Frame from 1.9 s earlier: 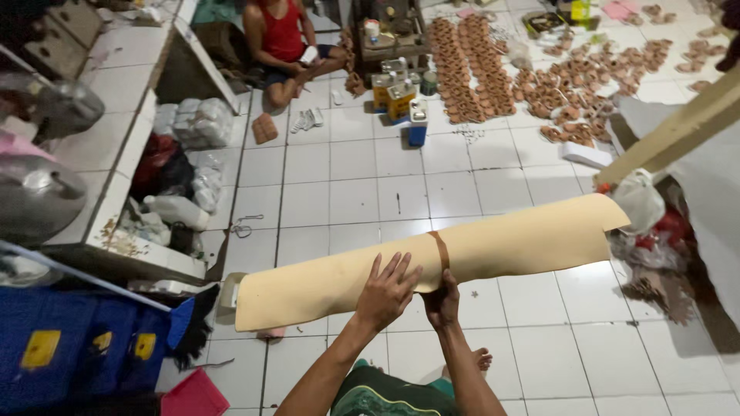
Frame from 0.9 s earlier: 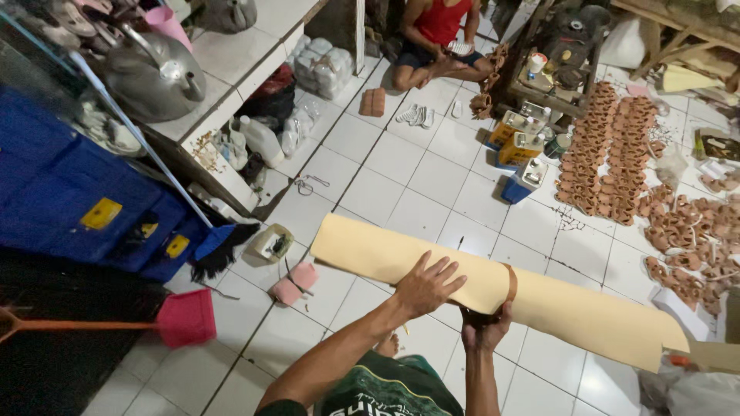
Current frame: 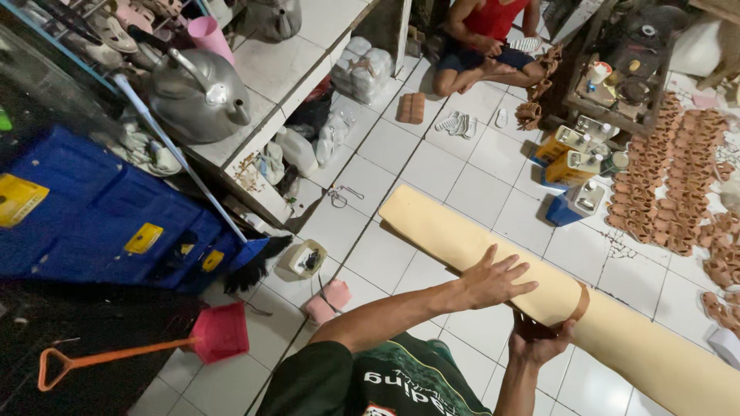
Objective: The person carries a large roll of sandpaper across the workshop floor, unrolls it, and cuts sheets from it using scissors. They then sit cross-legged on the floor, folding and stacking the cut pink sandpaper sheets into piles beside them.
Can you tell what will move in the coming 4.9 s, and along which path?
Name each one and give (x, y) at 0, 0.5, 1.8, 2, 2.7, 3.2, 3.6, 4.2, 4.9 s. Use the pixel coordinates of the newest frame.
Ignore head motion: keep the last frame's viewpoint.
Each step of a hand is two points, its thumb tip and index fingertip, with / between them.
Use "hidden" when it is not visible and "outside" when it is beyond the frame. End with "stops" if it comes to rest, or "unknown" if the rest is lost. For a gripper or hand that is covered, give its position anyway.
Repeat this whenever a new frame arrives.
large cream roll with brown inner sheet: (557, 298) (573, 309) (715, 397) (706, 368) (679, 317) (596, 322) (583, 329) (582, 332) (576, 325)
narrow brown tie strap: (582, 303) (589, 308) (731, 406) outside (675, 315) (633, 313) (617, 321) (621, 329) (634, 326)
left hand: (513, 295)/(537, 283) (511, 285)/(541, 276) (663, 347)/(693, 358) (673, 327)/(708, 338) (669, 332)/(695, 278) (613, 325)/(628, 296) (616, 323)/(613, 317) (623, 335)/(620, 326) (622, 316)/(613, 310)
right hand: (573, 322)/(567, 295) (579, 326)/(569, 303) outside/(698, 410) (723, 408)/(707, 386) (675, 347)/(677, 346) (639, 315)/(640, 314) (627, 323)/(624, 323) (631, 333)/(626, 333) (651, 335)/(653, 333)

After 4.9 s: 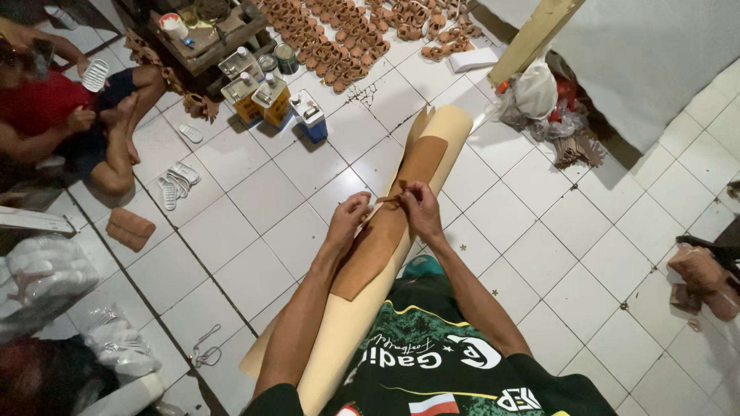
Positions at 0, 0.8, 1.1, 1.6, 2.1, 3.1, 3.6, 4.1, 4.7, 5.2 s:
large cream roll with brown inner sheet: (372, 248) (372, 261) (380, 185) (400, 136) (435, 180) (478, 303) (481, 292) (476, 289) (473, 278) (452, 266)
narrow brown tie strap: (390, 200) (411, 210) (423, 155) (438, 131) (483, 193) (491, 301) (500, 301) (513, 296) (503, 281) (485, 264)
left hand: (377, 208)/(371, 208) (365, 236)/(368, 229) (330, 169)/(330, 188) (336, 153)/(339, 167) (402, 217)/(395, 211) (461, 309)/(455, 301) (463, 298)/(464, 296) (429, 304)/(430, 298) (422, 284)/(423, 279) (412, 279)/(428, 272)
right hand: (401, 192)/(401, 185) (404, 201)/(417, 197) (410, 154)/(413, 147) (426, 149)/(436, 126) (481, 209)/(474, 175) (492, 316)/(490, 288) (493, 323)/(511, 280) (503, 314)/(502, 302) (499, 299)/(495, 282) (470, 288)/(479, 242)

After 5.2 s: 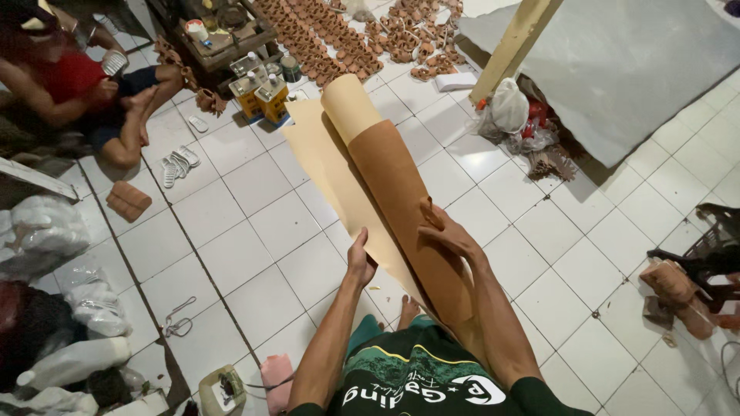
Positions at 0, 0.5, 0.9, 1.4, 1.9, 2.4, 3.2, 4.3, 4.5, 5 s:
large cream roll with brown inner sheet: (402, 214) (393, 224) (349, 225) (299, 213) (240, 191) (196, 194) (163, 204) (326, 233) (356, 236) (400, 237)
narrow brown tie strap: (430, 213) (412, 209) (361, 210) (310, 194) (250, 173) (209, 174) (174, 184) (346, 225) (378, 234) (425, 250)
left hand: (365, 222)/(382, 221) (357, 224)/(361, 227) (312, 237)/(317, 235) (270, 237)/(275, 235) (219, 225)/(223, 222) (168, 229)/(176, 222) (131, 236)/(142, 236) (286, 239)/(285, 242) (318, 237)/(316, 243) (367, 229)/(368, 234)
right hand: (415, 230)/(428, 196) (400, 234)/(405, 222) (352, 236)/(365, 224) (308, 219)/(321, 206) (251, 195)/(263, 178) (208, 197)/(224, 182) (163, 209)/(186, 196) (332, 240)/(347, 230) (361, 246)/(378, 240) (404, 252)/(425, 252)

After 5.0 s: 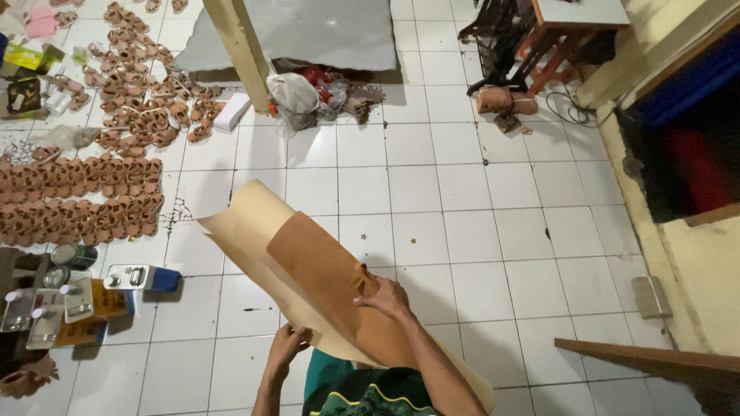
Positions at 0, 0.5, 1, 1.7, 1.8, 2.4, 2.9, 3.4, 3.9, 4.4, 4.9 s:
large cream roll with brown inner sheet: (338, 295) (331, 219) (309, 173) (373, 84) (383, 80) (412, 36) outside outside outside outside (395, 16)
narrow brown tie strap: (364, 280) (353, 205) (334, 159) (393, 78) (403, 73) (431, 29) outside outside outside outside outside
left hand: (308, 323)/(313, 323) (305, 241)/(309, 241) (293, 197)/(298, 196) (356, 103)/(357, 105) (365, 98)/(368, 98) (394, 38)/(397, 43) outside outside outside outside (409, 25)/(397, 36)
right hand: (355, 303)/(366, 280) (345, 227)/(354, 211) (328, 177)/(336, 164) (390, 91)/(396, 83) (400, 85)/(406, 79) (424, 39)/(431, 39) outside outside outside outside outside

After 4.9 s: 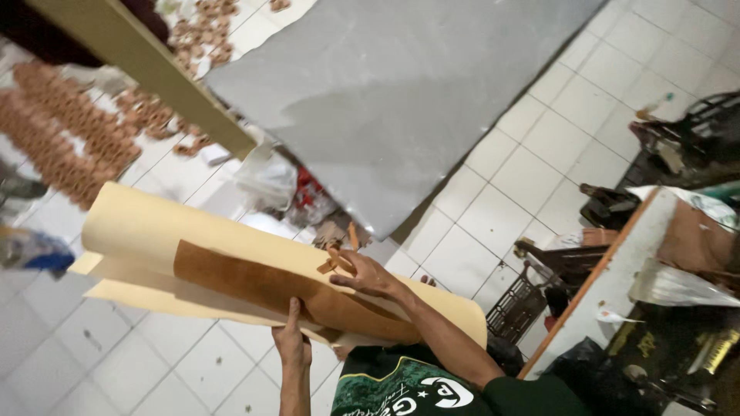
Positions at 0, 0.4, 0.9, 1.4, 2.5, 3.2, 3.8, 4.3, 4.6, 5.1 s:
large cream roll with brown inner sheet: (277, 283) (179, 412) outside outside outside outside outside outside outside outside
narrow brown tie strap: (339, 260) (206, 361) (103, 384) outside outside outside outside outside outside outside
left hand: (296, 301)/(288, 291) (201, 413)/(196, 405) outside outside outside outside outside outside outside outside
right hand: (328, 281)/(335, 249) (203, 400)/(204, 346) outside/(112, 377) outside outside outside outside outside outside outside

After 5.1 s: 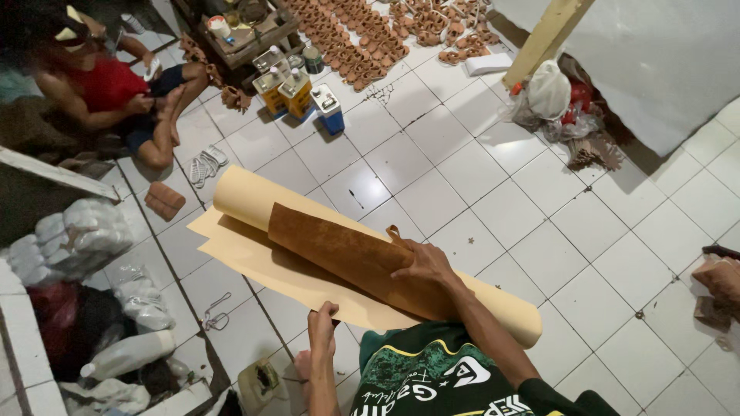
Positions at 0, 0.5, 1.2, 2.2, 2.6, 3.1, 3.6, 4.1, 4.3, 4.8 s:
large cream roll with brown inner sheet: (364, 266) (426, 223) (474, 184) (481, 101) (471, 97) (468, 85) (455, 77) (436, 75) (432, 70) (451, 66)
narrow brown tie strap: (395, 236) (471, 206) (517, 182) (527, 101) (514, 94) (510, 78) (492, 63) (475, 65) (469, 58) (491, 54)
left hand: (334, 301)/(335, 304) (382, 250)/(387, 256) (432, 191)/(436, 200) (449, 115)/(452, 125) (438, 117)/(441, 126) (437, 105)/(441, 113) (425, 96)/(431, 108) (411, 98)/(418, 109) (405, 97)/(413, 110) (423, 90)/(430, 101)
right hand: (395, 280)/(400, 243) (458, 243)/(465, 215) (492, 207)/(512, 191) (500, 124)/(516, 118) (491, 119)/(504, 113) (487, 103)/(500, 92) (474, 91)/(483, 82) (461, 94)/(469, 82) (456, 89)/(464, 81) (472, 82)/(478, 73)

